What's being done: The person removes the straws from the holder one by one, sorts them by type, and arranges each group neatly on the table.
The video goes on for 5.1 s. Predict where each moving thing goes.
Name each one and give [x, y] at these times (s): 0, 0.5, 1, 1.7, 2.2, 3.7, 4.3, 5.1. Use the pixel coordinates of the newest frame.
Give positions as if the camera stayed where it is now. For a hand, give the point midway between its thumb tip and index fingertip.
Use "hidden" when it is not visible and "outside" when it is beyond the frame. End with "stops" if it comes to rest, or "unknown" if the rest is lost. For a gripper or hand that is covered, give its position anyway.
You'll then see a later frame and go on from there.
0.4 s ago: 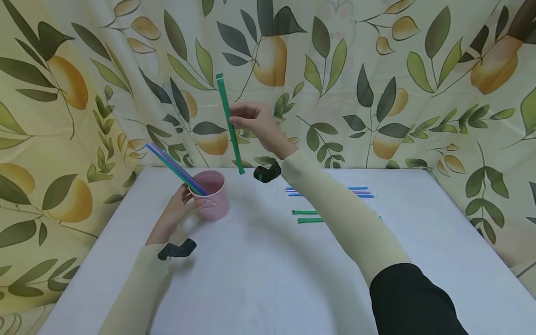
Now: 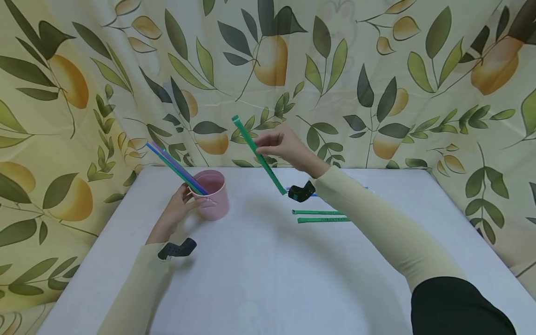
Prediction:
green wrapped straw: [259, 154] [303, 186] [335, 204] [345, 217] [343, 218] [346, 221] stops
right hand: [265, 149] [303, 182] [332, 204] [346, 216] [343, 216] [346, 217] [343, 207] [325, 172]

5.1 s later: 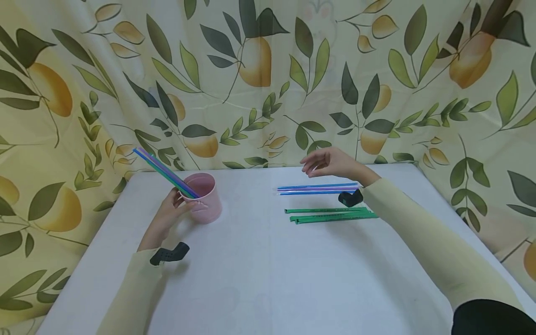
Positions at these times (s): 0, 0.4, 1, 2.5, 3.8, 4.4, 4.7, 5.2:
purple straw: [169, 172] [169, 172] [169, 172] [169, 172] [169, 174] [169, 164] [168, 151] [170, 136]
right hand: [313, 170] [293, 156] [254, 150] [190, 175] [191, 183] [186, 170] [182, 156] [187, 141]

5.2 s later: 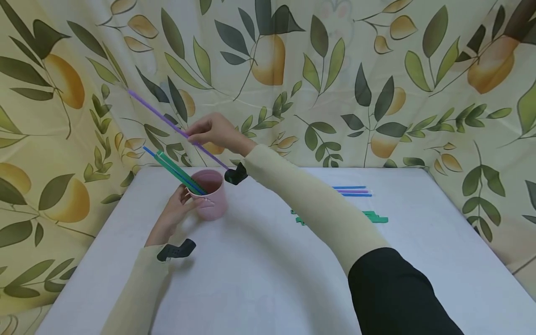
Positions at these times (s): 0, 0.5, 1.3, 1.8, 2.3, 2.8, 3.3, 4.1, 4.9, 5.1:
purple straw: [181, 132] [221, 146] [299, 165] [325, 173] [330, 177] [329, 179] [326, 182] stops
right hand: [197, 138] [238, 151] [308, 166] [333, 175] [338, 178] [336, 180] [334, 183] [334, 183] [333, 165] [331, 158]

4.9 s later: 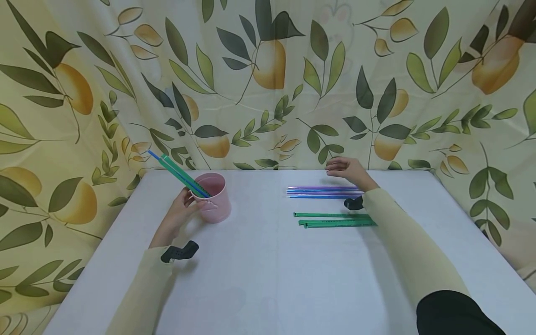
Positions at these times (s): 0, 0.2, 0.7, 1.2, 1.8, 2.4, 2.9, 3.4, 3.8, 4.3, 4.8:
right hand: [335, 168] [333, 160] [309, 147] [259, 160] [214, 174] [200, 182] [202, 190] [204, 190] [202, 187] [201, 182] [202, 180]

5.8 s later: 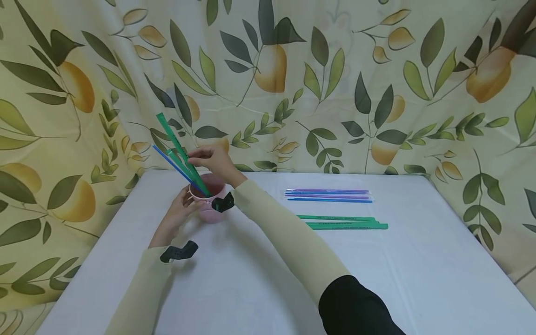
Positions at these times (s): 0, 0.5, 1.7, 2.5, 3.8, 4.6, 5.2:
green wrapped straw: [184, 155] [191, 132] [287, 187] [335, 206] [340, 215] [330, 216] [330, 216]
right hand: [198, 158] [206, 138] [296, 186] [339, 207] [343, 214] [345, 207] [323, 186]

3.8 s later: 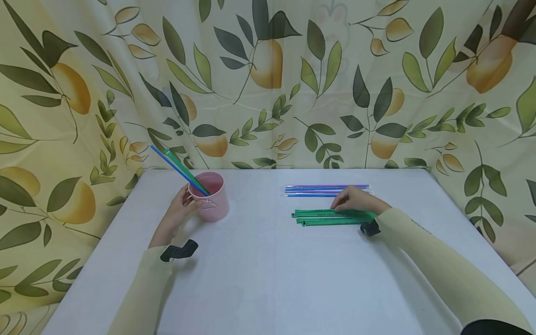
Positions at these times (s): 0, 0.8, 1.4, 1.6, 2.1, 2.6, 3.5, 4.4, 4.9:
right hand: [343, 209] [345, 203] [323, 182] [307, 174] [269, 159] [236, 161] [204, 169] [195, 175] [194, 179]

